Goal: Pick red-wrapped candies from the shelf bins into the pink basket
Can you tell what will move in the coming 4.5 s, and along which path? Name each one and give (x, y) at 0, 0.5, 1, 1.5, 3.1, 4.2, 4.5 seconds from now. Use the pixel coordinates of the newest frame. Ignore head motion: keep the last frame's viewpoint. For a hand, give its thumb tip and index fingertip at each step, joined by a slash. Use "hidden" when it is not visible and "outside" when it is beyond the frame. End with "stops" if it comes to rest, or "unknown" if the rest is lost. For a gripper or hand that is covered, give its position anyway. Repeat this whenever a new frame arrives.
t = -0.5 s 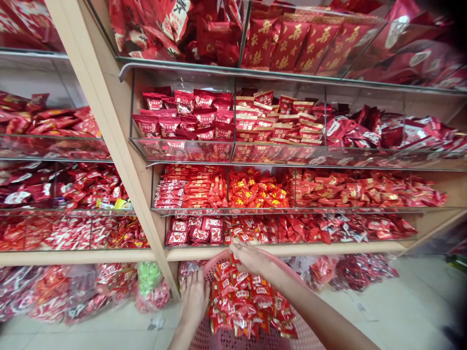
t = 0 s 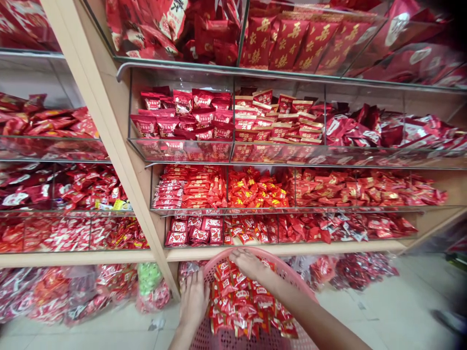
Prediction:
right hand: (240, 262)/(230, 260) (244, 237)/(242, 237) (239, 240)/(241, 236) (249, 232)/(245, 233) (271, 260)/(268, 255) (256, 262)/(245, 254) (252, 260)/(245, 256)

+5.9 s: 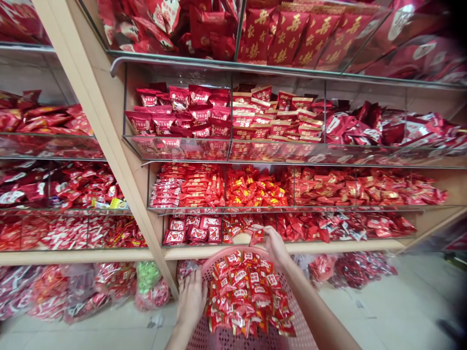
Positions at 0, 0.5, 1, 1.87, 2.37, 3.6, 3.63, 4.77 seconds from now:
red candy with white label: (257, 234) (249, 258) hidden hidden hidden hidden hidden hidden
right hand: (264, 228)/(257, 230) (258, 249)/(252, 262) (245, 271)/(250, 258) unknown

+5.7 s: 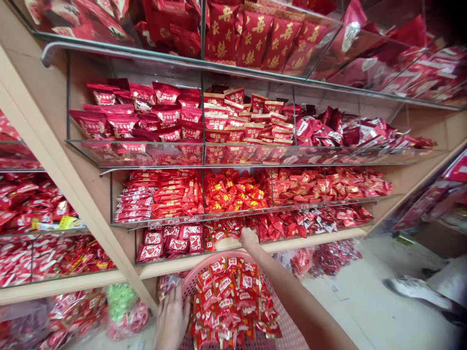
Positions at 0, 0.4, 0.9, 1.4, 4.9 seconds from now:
pink plastic basket: (238, 315) (236, 313) (238, 316) (241, 322) (241, 325)
red candy with white label: hidden hidden (242, 236) (240, 272) hidden
left hand: (183, 296)/(182, 283) (183, 297)/(181, 283) (183, 297)/(183, 283) (184, 293)/(184, 279) (190, 282)/(189, 279)

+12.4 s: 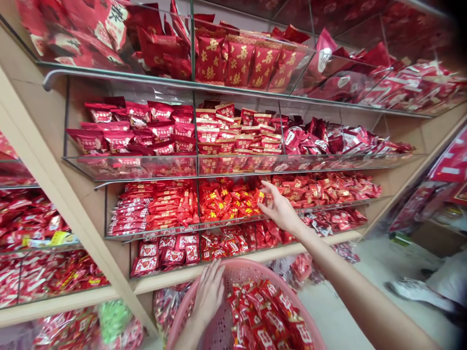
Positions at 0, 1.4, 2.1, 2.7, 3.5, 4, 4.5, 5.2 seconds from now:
red and yellow candy: (260, 197) (223, 305) (223, 305) (223, 305) hidden hidden hidden hidden
handful of red and yellow candies: hidden hidden hidden (246, 206) (223, 296) (215, 305) (217, 311) (217, 311)
left hand: (218, 280)/(225, 265) (209, 271)/(213, 265) stops
right hand: (261, 205)/(262, 183) (228, 282)/(223, 269) (254, 214)/(240, 199) (253, 216)/(240, 201) (225, 307)/(219, 287) (219, 315)/(216, 293) (223, 294)/(225, 290) (242, 192)/(238, 188)

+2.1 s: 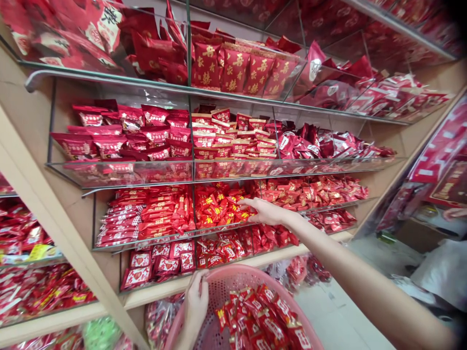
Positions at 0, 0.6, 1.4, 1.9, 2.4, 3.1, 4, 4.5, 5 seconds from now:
pink plastic basket: (242, 323) (243, 325) (242, 339) (244, 339) (242, 328) (241, 323) (241, 321) (241, 323) (241, 342)
handful of red and yellow candies: hidden (243, 211) (220, 306) (212, 316) (214, 323) stops
handful of red and yellow candies: hidden hidden hidden hidden hidden hidden hidden (247, 194) (226, 285)
right hand: (251, 218)/(237, 204) (249, 220)/(237, 206) (223, 318)/(216, 296) (217, 326)/(213, 302) (220, 303)/(222, 300) (239, 196)/(235, 192) (236, 195)/(234, 189) (245, 190)/(242, 188) (234, 272)/(235, 286)

